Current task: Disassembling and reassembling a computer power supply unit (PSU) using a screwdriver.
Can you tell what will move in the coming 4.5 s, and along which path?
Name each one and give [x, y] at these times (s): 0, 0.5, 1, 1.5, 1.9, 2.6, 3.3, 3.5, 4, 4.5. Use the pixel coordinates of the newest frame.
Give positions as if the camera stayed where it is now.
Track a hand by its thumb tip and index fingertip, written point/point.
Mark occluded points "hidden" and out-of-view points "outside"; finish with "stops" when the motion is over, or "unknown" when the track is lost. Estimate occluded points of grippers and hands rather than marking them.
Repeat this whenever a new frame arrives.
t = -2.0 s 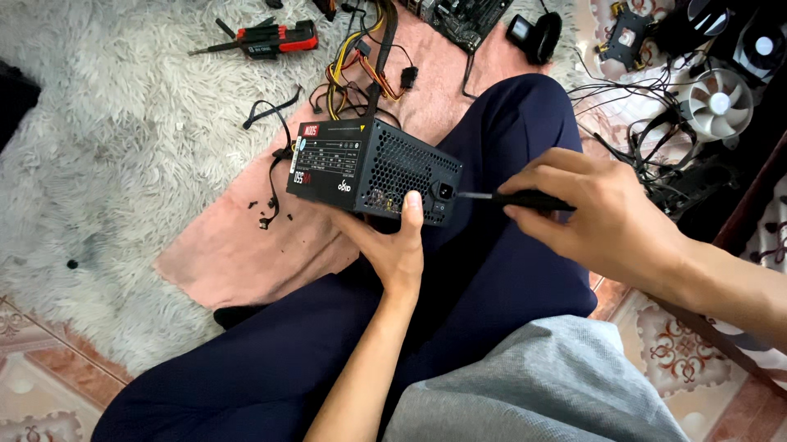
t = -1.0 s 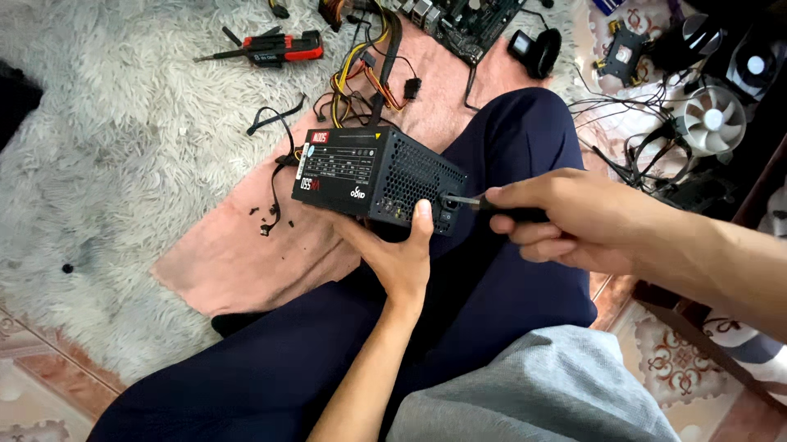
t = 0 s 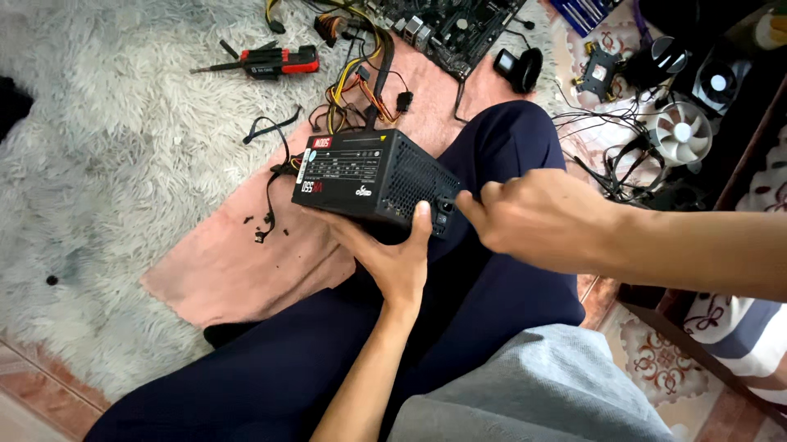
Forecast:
black-handled screwdriver: [460, 204] [499, 205] [454, 197] [485, 195] [455, 206] [456, 203] [445, 200] [441, 199] [447, 198] [475, 194]
left hand: [423, 203]/[306, 202] [427, 201]/[304, 200] [417, 196]/[303, 194] [412, 193]/[306, 195] [417, 198]/[313, 195] [409, 200]/[322, 198] [411, 197]/[326, 197] [409, 194]/[322, 197] [404, 194]/[307, 199] [407, 194]/[307, 197]
right hand: [493, 215]/[486, 205] [471, 193]/[476, 214] [487, 211]/[474, 199] [463, 185]/[463, 205] [476, 205]/[488, 205] [492, 224]/[467, 208] [459, 207]/[478, 226] [457, 194]/[477, 210] [463, 208]/[456, 195] [451, 190]/[459, 207]

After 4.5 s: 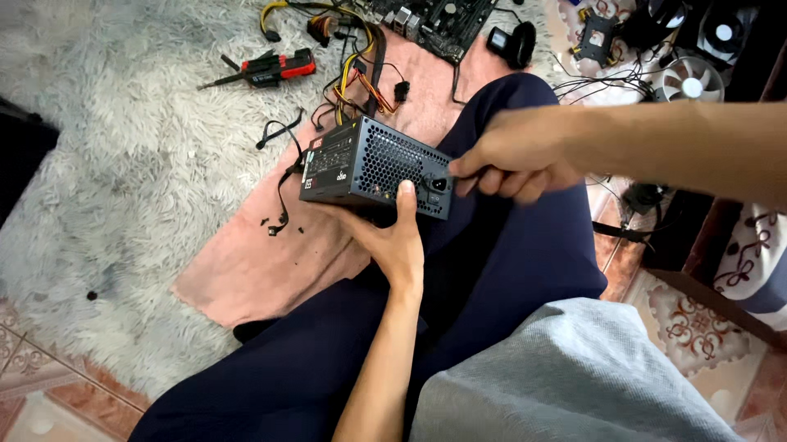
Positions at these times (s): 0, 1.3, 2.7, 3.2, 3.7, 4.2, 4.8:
black power supply unit: [375, 168] [375, 167] [371, 170] [371, 170] [371, 171] [372, 179] [348, 199]
black-handled screwdriver: [475, 171] [474, 172] [472, 166] [472, 164] [472, 172] [423, 94] [401, 129]
black AC power socket: [438, 184] [436, 182] [434, 185] [432, 185] [430, 185] [424, 189] [391, 197]
left hand: [408, 179]/[315, 194] [406, 175]/[309, 194] [404, 171]/[313, 192] [405, 175]/[312, 192] [403, 175]/[313, 194] [386, 167]/[320, 191] [343, 202]/[323, 206]
right hand: [451, 169]/[461, 185] [460, 164]/[484, 184] [453, 181]/[452, 160] [458, 173]/[458, 160] [465, 184]/[458, 163] [416, 110]/[414, 86] [397, 174]/[390, 162]

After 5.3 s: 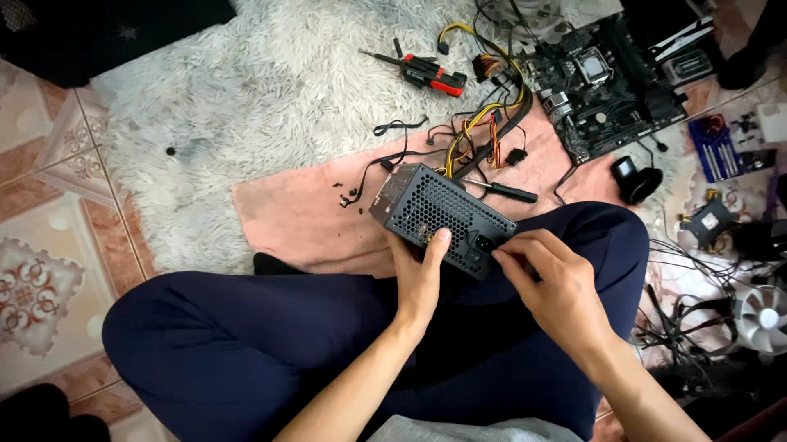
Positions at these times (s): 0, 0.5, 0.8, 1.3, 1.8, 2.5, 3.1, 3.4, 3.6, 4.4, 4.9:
black power supply unit: [440, 220] [437, 219] [437, 217] [436, 218] [426, 216] [426, 220] [413, 219] [418, 220] [429, 221] [440, 218] [442, 218]
black AC power socket: [482, 243] [480, 243] [480, 244] [480, 242] [477, 244] [473, 247] [463, 246] [464, 247] [472, 245] [496, 253] [502, 250]
left hand: [457, 223]/[391, 206] [451, 218]/[380, 207] [450, 219]/[384, 207] [438, 230]/[368, 211] [438, 231]/[368, 209] [436, 234]/[359, 217] [435, 235]/[355, 214] [436, 235]/[356, 215] [442, 230]/[365, 213] [460, 228]/[385, 211] [458, 222]/[386, 211]
right hand: [498, 254]/[499, 250] [497, 257]/[495, 247] [492, 260]/[490, 253] [519, 247]/[524, 238] [464, 241]/[468, 239] [405, 180]/[411, 182] [318, 162]/[307, 158] [399, 134]/[381, 116] [493, 215]/[486, 193] [478, 256]/[491, 243] [498, 254]/[512, 241]

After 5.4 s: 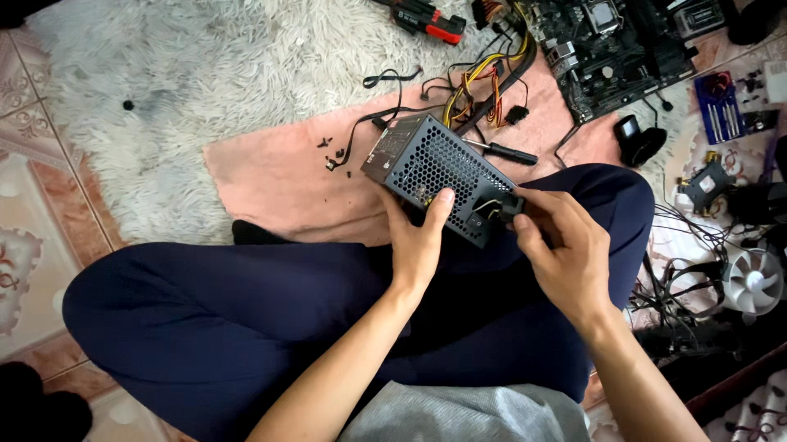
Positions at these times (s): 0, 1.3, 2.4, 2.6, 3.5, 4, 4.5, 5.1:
black AC power socket: [510, 207] [490, 214] [493, 227] [492, 222] [488, 212] [485, 217] [474, 208] [471, 247]
left hand: [460, 183]/[378, 170] [456, 190]/[389, 164] [447, 195]/[392, 168] [449, 197]/[394, 170] [440, 195]/[403, 166] [434, 192]/[379, 159] [428, 190]/[375, 161] [402, 213]/[413, 190]
right hand: [518, 213]/[519, 190] [481, 223]/[492, 198] [507, 230]/[502, 220] [506, 229]/[499, 213] [483, 223]/[484, 202] [493, 223]/[496, 210] [478, 213]/[478, 201] [470, 263]/[483, 256]

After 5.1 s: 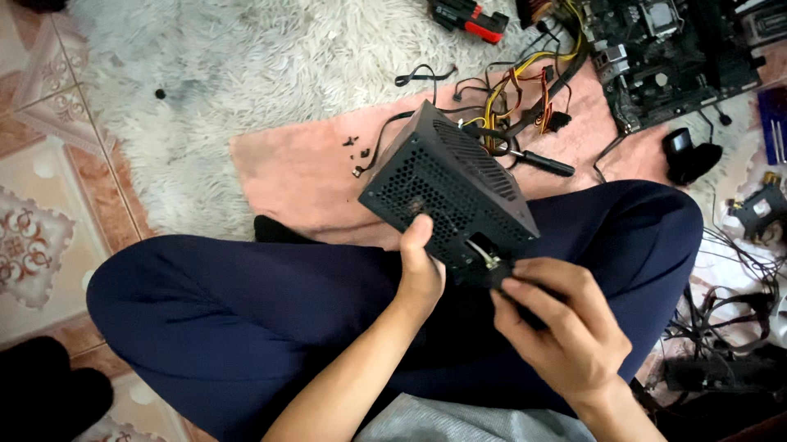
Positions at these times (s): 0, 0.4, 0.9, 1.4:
black power supply unit: [449, 193] [450, 187] [454, 192] [468, 215]
black AC power socket: [499, 273] [495, 271] [486, 279] [406, 286]
left hand: [425, 222]/[438, 197] [428, 236]/[425, 201] [426, 236]/[442, 204] [372, 210]/[424, 178]
right hand: [496, 289]/[512, 284] [496, 280]/[507, 271] [486, 285]/[533, 245] [667, 207]/[618, 234]

